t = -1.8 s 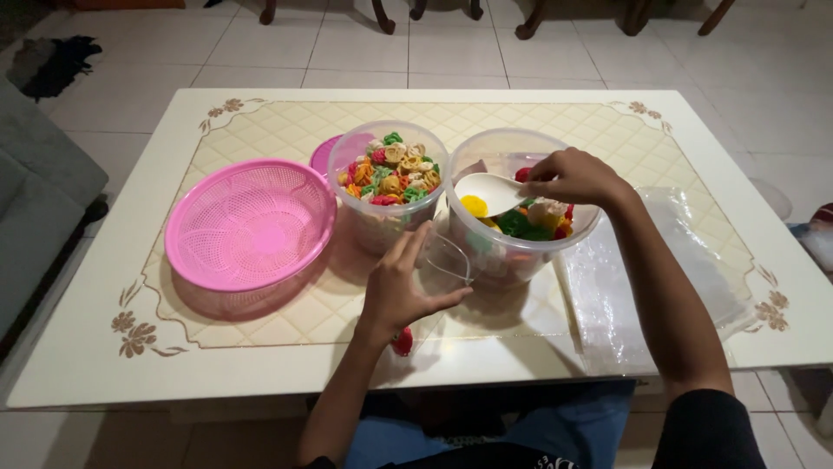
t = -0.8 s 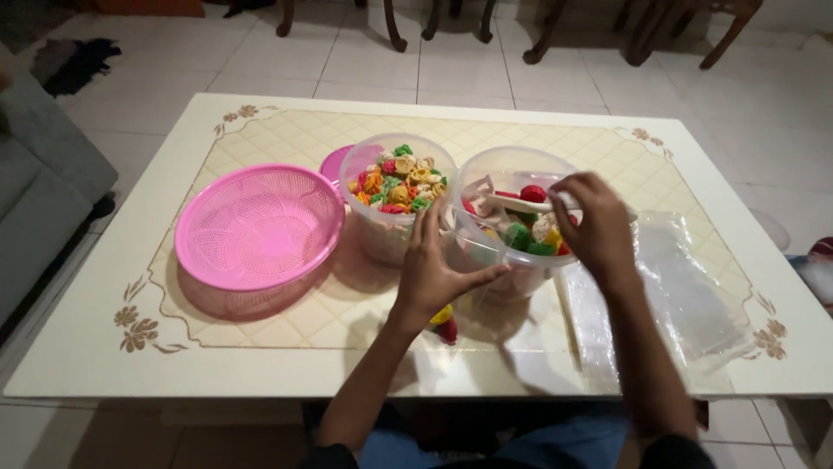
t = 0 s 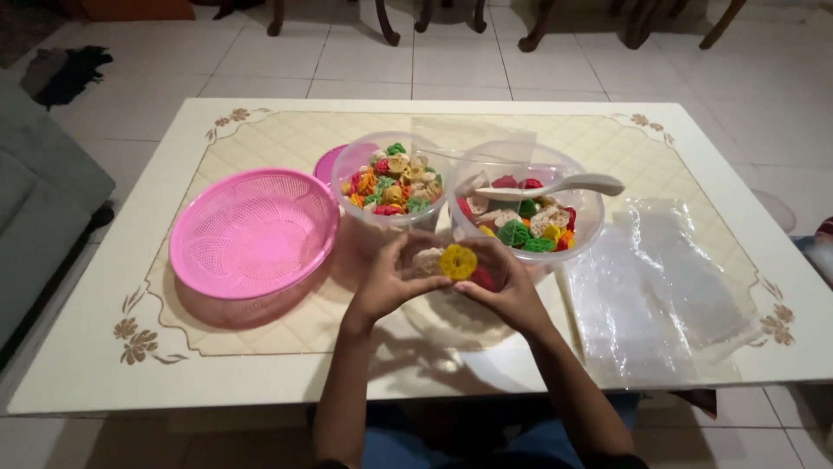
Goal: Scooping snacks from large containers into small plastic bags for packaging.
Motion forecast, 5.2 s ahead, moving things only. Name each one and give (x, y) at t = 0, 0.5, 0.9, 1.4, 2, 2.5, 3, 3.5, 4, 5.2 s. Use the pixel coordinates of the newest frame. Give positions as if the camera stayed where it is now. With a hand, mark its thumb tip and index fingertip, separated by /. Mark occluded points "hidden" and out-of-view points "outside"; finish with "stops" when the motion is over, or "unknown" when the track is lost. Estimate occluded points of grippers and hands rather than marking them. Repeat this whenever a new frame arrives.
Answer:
clear plastic bag with snacks: (466, 221) (483, 207) (479, 214) (476, 215) (487, 213) (494, 212) (493, 218) (478, 228) (488, 238) (499, 245)
left hand: (455, 285)/(440, 236) (476, 267)/(474, 247) (474, 289)/(467, 248) (466, 276)/(458, 252) (439, 425)/(436, 428) unknown
right hand: (446, 291)/(457, 241) (472, 273)/(479, 243) (464, 282)/(473, 246) (462, 286)/(470, 249) (480, 281)/(485, 248) (480, 288)/(486, 252) (481, 294)/(488, 254) (469, 303)/(478, 255) (487, 290)/(493, 261) (491, 302)/(501, 272)

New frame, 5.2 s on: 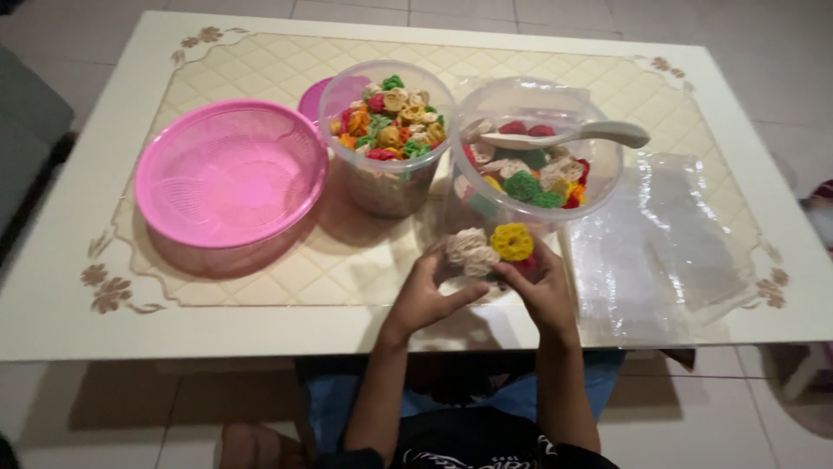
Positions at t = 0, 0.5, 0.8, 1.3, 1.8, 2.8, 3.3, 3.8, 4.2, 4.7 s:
clear plastic bag with snacks: (505, 202) (498, 211) (496, 212) (488, 213) (487, 216) (466, 219) (470, 221) (488, 215) (486, 220) (475, 258)
left hand: (491, 292)/(481, 247) (496, 275)/(481, 244) (488, 277)/(473, 246) (475, 271)/(463, 245) (479, 288)/(466, 248) (467, 284)/(455, 253) (472, 277)/(458, 241) (472, 275)/(462, 241) (470, 275)/(459, 248) (463, 288)/(460, 275)
right hand: (492, 263)/(505, 231) (501, 262)/(508, 242) (489, 269)/(497, 245) (475, 266)/(498, 263) (479, 264)/(500, 259) (472, 281)/(483, 248) (477, 278)/(488, 243) (493, 261)/(495, 240) (483, 271)/(498, 266) (491, 284)/(490, 232)

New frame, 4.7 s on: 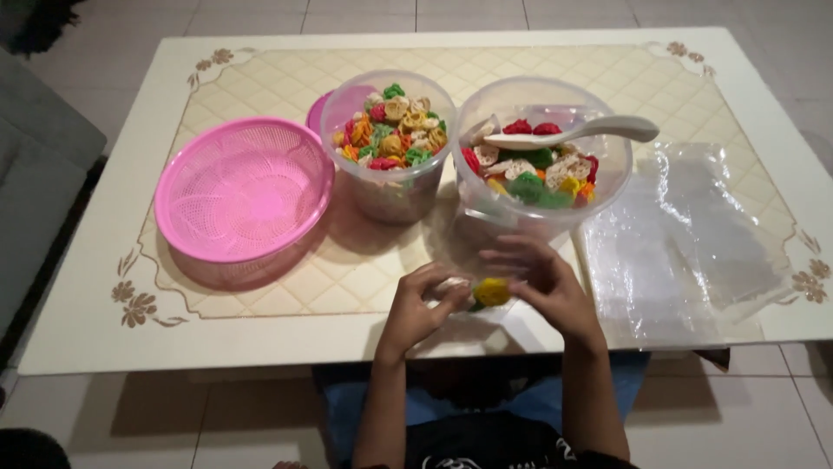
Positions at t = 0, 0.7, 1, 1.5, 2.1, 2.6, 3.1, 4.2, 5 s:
white plastic spoon: (569, 134) (569, 134) (569, 134) (569, 134) (569, 134) (569, 134) (565, 140) (539, 126) (537, 141)
clear plastic bag with snacks: (484, 261) (488, 258) (484, 280) (487, 281) (472, 274) (464, 296) (458, 267) (452, 247) (444, 225)
left hand: (473, 291)/(470, 278) (485, 262)/(475, 244) (498, 276)/(497, 266) (437, 328)/(527, 222) (481, 365)/(494, 214) (499, 362)/(488, 245) (486, 317)/(460, 213) (487, 271)/(445, 190) (487, 253)/(454, 176)
right hand: (500, 287)/(498, 233) (520, 255)/(519, 237) (508, 282)/(511, 263) (526, 259)/(538, 232) (481, 282)/(484, 283) (485, 324)/(491, 319) (553, 151)/(541, 125) (537, 115)/(552, 117) (541, 135)/(561, 137)

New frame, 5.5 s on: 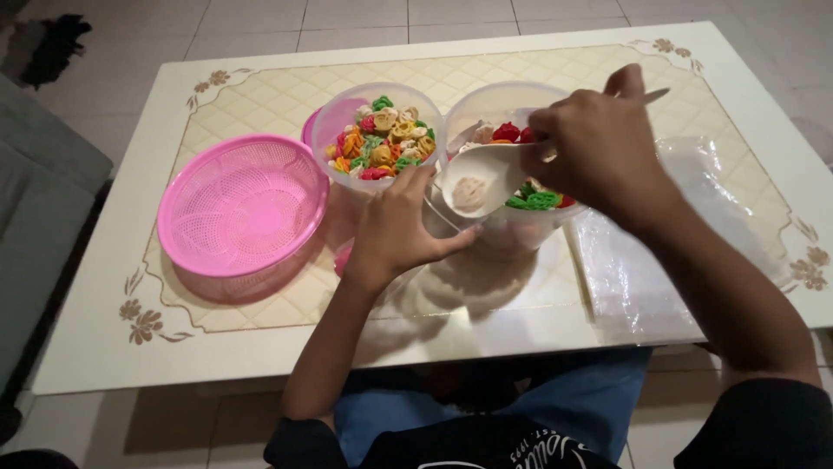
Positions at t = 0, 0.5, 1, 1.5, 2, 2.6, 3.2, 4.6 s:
white plastic spoon: (518, 163) (546, 121) (511, 137) (520, 134) (549, 118) (522, 149) stops
clear plastic bag with snacks: (429, 221) (429, 213) (430, 222) (422, 212) (414, 207) (435, 221) (478, 218) (435, 266)
left hand: (478, 232)/(437, 160) (471, 230)/(430, 159) (471, 240)/(431, 173) (479, 230)/(427, 151) (464, 207)/(400, 133) (434, 201)/(336, 141) (451, 249)/(451, 236) (423, 251)/(430, 244)
right hand: (535, 151)/(544, 157) (564, 95)/(577, 119) (518, 132)/(529, 130) (529, 130)/(553, 132) (561, 104)/(575, 114) (436, 252)/(450, 205) (462, 269)/(476, 232) (465, 320)/(455, 275)

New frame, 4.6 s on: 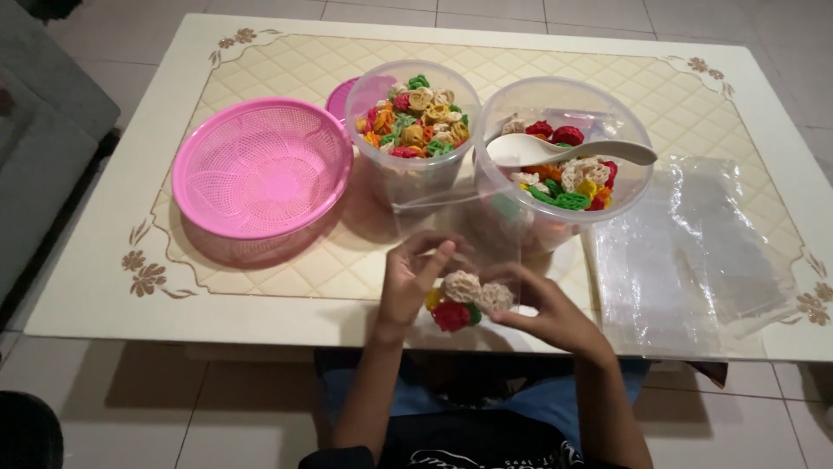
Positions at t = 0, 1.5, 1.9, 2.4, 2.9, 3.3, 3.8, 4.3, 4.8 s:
clear plastic bag with snacks: (462, 261) (510, 270) (500, 267) (508, 283) (483, 272) (406, 240) (295, 134) (260, 175) (260, 175)
left hand: (454, 243)/(460, 237) (511, 263)/(515, 263) (477, 251)/(477, 259) (498, 268)/(495, 275) (531, 362)/(474, 253) (433, 266)/(378, 211) (265, 158)/(298, 95) (309, 175)/(302, 131) (403, 273)/(413, 252)
right hand: (486, 319)/(481, 272) (510, 268)/(520, 266) (539, 255)/(532, 258) (505, 290)/(505, 259) (511, 284)/(494, 263) (576, 316)/(531, 258) (678, 298)/(638, 294) (673, 265)/(664, 264) (713, 240)/(713, 233)

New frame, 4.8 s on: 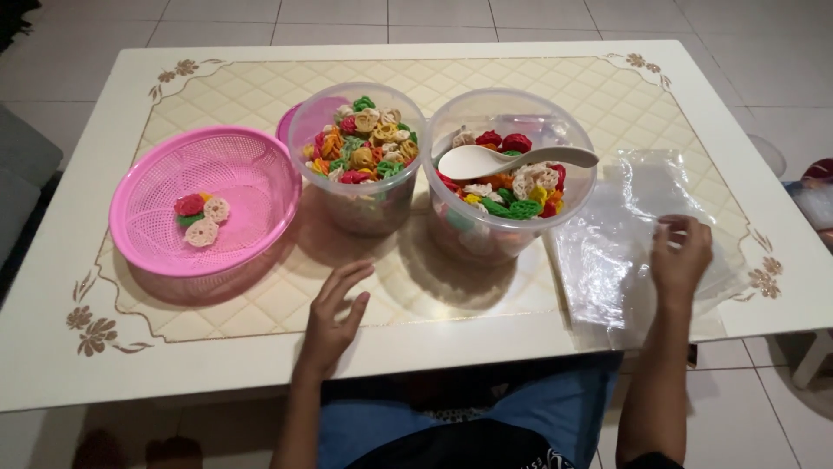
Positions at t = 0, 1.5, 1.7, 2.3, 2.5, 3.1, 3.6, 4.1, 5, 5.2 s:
empty clear plastic bag: (674, 232) (478, 266) (488, 265) (464, 279) (461, 276) (460, 327) (416, 304) (432, 282) (387, 316) (408, 305)
left hand: (366, 295)/(374, 272) (459, 293)/(456, 297) (453, 294)/(448, 307) (462, 302)/(457, 313) (427, 308)/(437, 325) (504, 371)/(462, 268) (488, 337)/(471, 275) (486, 323)/(464, 257) (430, 369)/(385, 264) (452, 360)/(395, 240)
right hand: (663, 226)/(662, 219) (466, 291)/(460, 289) (457, 302)/(456, 298) (464, 296)/(465, 276) (491, 284)/(485, 272) (460, 324)/(461, 311) (470, 283)/(468, 269) (462, 270)/(468, 261) (422, 280)/(415, 277) (451, 272)/(445, 252)

